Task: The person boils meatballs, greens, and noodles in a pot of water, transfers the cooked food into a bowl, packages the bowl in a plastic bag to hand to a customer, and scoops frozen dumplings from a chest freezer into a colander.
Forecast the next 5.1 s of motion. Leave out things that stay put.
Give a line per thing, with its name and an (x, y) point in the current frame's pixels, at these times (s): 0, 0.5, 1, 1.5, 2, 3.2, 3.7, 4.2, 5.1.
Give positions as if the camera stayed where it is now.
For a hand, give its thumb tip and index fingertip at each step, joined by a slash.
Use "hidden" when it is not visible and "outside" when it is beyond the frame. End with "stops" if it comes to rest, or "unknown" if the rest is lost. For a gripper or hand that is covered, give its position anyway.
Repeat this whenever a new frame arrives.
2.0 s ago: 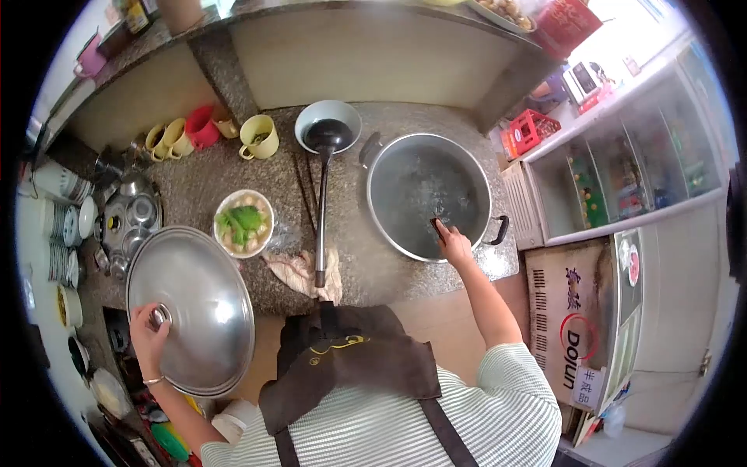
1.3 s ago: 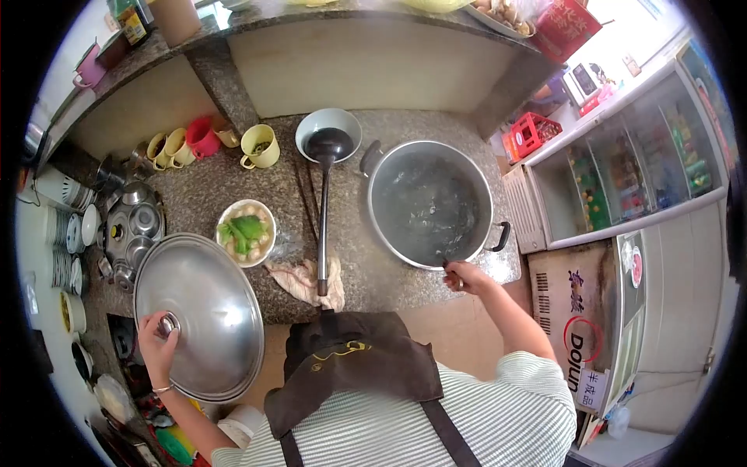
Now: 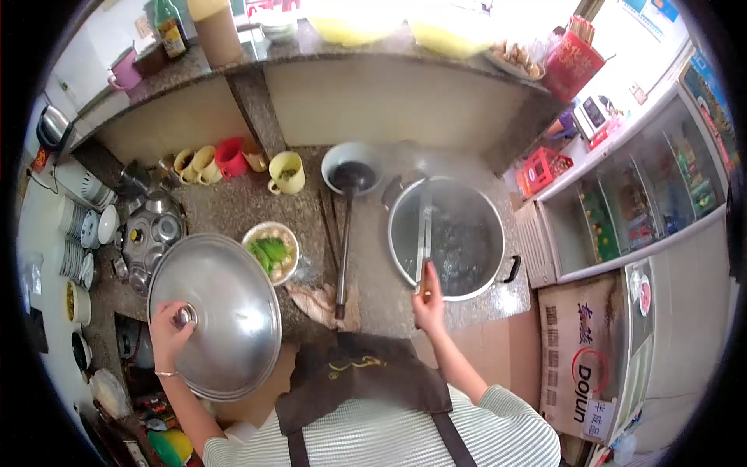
large steel pot lid: (215, 316) (205, 325) (207, 323) (216, 327) (210, 378) outside (143, 466) outside outside
wire skimmer with wooden handle: (425, 236) (364, 228) stops
yellow plastic colander: (451, 35) (451, 35) (468, 75) (460, 252) outside hidden hidden hidden hidden
clear plastic bag of noodles: (110, 392) (110, 392) (110, 392) (110, 392) (110, 392) (96, 401) (106, 391) stops
left hand: (189, 326)/(182, 307) (186, 337)/(176, 319) (185, 337)/(178, 321) (190, 339)/(181, 322) (193, 400)/(182, 387) outside outside outside outside
right hand: (416, 294)/(429, 264) (391, 220)/(401, 190) (498, 99)/(501, 93) (486, 264)/(483, 266) (456, 6)/outside (102, 397)/(104, 396) (109, 401)/(104, 400) (112, 392)/(108, 395) (108, 391)/(110, 399)

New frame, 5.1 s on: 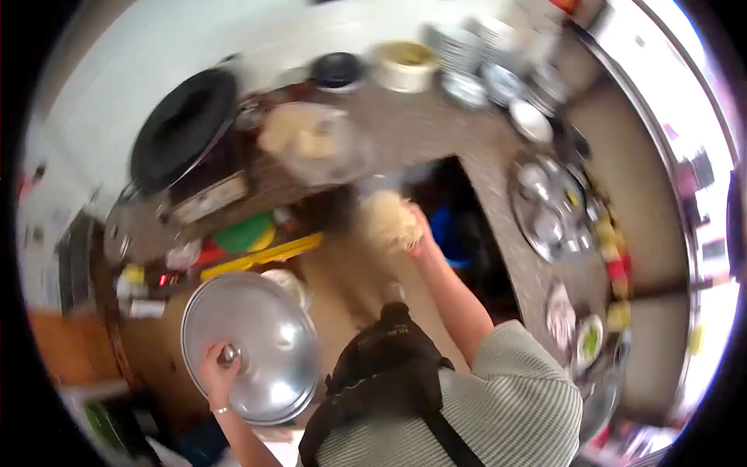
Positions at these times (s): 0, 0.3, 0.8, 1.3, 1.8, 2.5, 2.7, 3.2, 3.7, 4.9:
large steel pot lid: (251, 348) (305, 354) (390, 403) (368, 396) (288, 352) (261, 300) (259, 293) (257, 323) (321, 366) (319, 349)
bundle of pale noodles: (389, 221) (520, 370) (588, 433) hidden hidden hidden hidden hidden hidden hidden
bundle of pale noodles: hidden hidden hidden hidden hidden (310, 140) (311, 137) (383, 184) (584, 412) hidden
left hand: (236, 363)/(228, 347) (291, 367)/(281, 347) (375, 413)/(364, 399) (346, 409)/(343, 395) (271, 369)/(261, 353) (250, 331)/(235, 316) (246, 325)/(231, 310) (238, 344)/(230, 326) (299, 374)/(294, 359) (296, 359)/(292, 343)
right hand: (406, 200)/(383, 200) (536, 364)/(525, 356) (594, 436)/(593, 433) (611, 414)/(612, 407) (420, 204)/(410, 197) (311, 149)/(312, 142) (309, 128)/(310, 123) (393, 172)/(378, 170) (592, 416)/(593, 400) (575, 316)/(569, 309)

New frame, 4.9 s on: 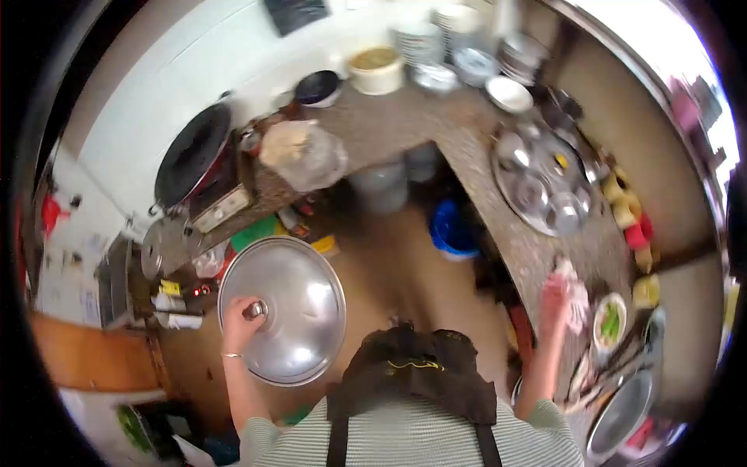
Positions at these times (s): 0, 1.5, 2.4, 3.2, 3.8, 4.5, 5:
large steel pot lid: (281, 311) (234, 291) (237, 296) (250, 287) (361, 305) (614, 414) (621, 415)
small handful of noodles: hidden hidden (274, 101) (266, 71) (654, 419) hidden hidden
left hand: (261, 317)/(258, 303) (208, 286)/(201, 275) (209, 297)/(206, 285) (224, 288)/(223, 274) (342, 323)/(349, 310) (636, 438)/(641, 434) (635, 429)/(637, 428)
right hand: (565, 285)/(558, 277) (297, 136)/(298, 128) (277, 88)/(277, 84) (278, 56)/(275, 53) (659, 424)/(663, 417) outside outside

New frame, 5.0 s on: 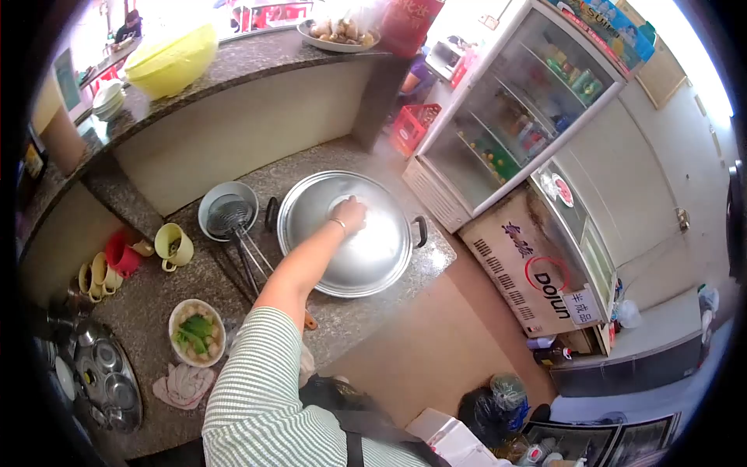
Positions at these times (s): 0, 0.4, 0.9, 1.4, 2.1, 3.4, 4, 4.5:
clear bag of meatball and greens soup: (196, 333) (196, 333) (196, 333) (196, 333) (170, 340) (169, 352) stops
left hand: (361, 222)/(363, 214) (360, 217)/(362, 202) (287, 391)/(287, 387) (169, 362)/(173, 359) (144, 350)/(147, 347) (166, 342)/(168, 332) (183, 349)/(170, 330) (165, 340)/(171, 330)
right hand: (428, 460)/(424, 462) (439, 431)/(436, 431) (365, 353)/(361, 354) (235, 337)/(238, 323) (195, 305)/(199, 308) (163, 357)/(157, 348) (155, 349)/(149, 339) (176, 352)/(172, 343)

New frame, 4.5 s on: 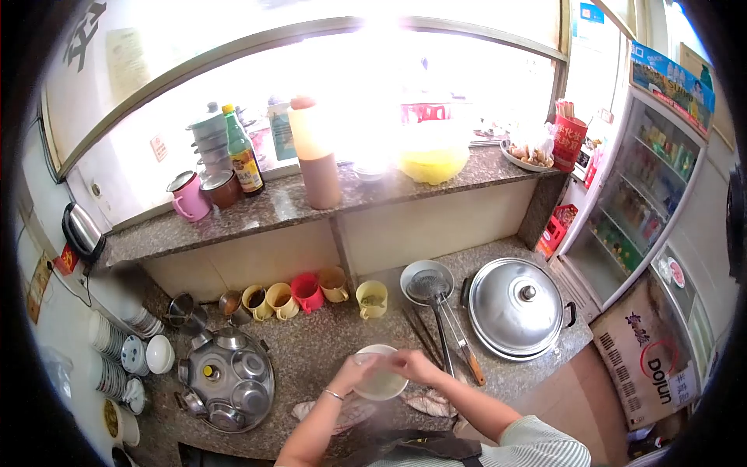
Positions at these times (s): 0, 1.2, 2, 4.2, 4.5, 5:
clear bag of meatball and greens soup: (379, 374) (371, 372) (372, 374) (175, 415) outside outside
left hand: (377, 362)/(384, 356) (360, 373)/(350, 366) (359, 386)/(347, 383) unknown
right hand: (390, 371)/(386, 365) (398, 339)/(398, 345) (395, 340)/(390, 344) (142, 414)/(150, 407) outside outside

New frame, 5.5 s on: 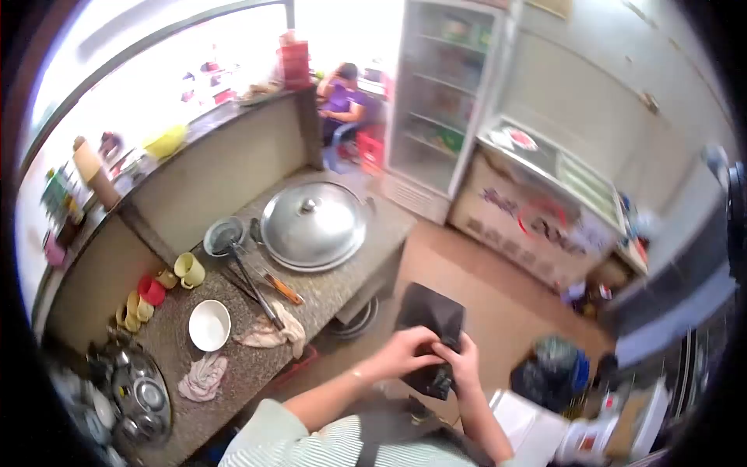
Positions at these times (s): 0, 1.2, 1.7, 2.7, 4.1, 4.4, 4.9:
clear bag of meatball and greens soup: hidden (492, 132) (463, 106) hidden hidden hidden hidden
black plastic bag: (428, 336) (460, 138) (458, 92) (378, 78) (334, 70) (325, 70) (302, 62)
wrapped disposable chopsticks: hidden hidden hidden hidden hidden (330, 64) (296, 102)
left hand: (437, 357)/(435, 342) (449, 142)/(447, 141) (458, 122)/(458, 121) (373, 95)/(372, 98) (370, 18)/(367, 14) (334, 64)/(333, 65) (304, 100)/(297, 104)
right hand: (438, 345)/(442, 335) (503, 127)/(503, 131) (460, 100)/(460, 104) (373, 83)/(371, 78) (330, 77)/(325, 79) (325, 73)/(320, 74) (304, 76)/(301, 78)

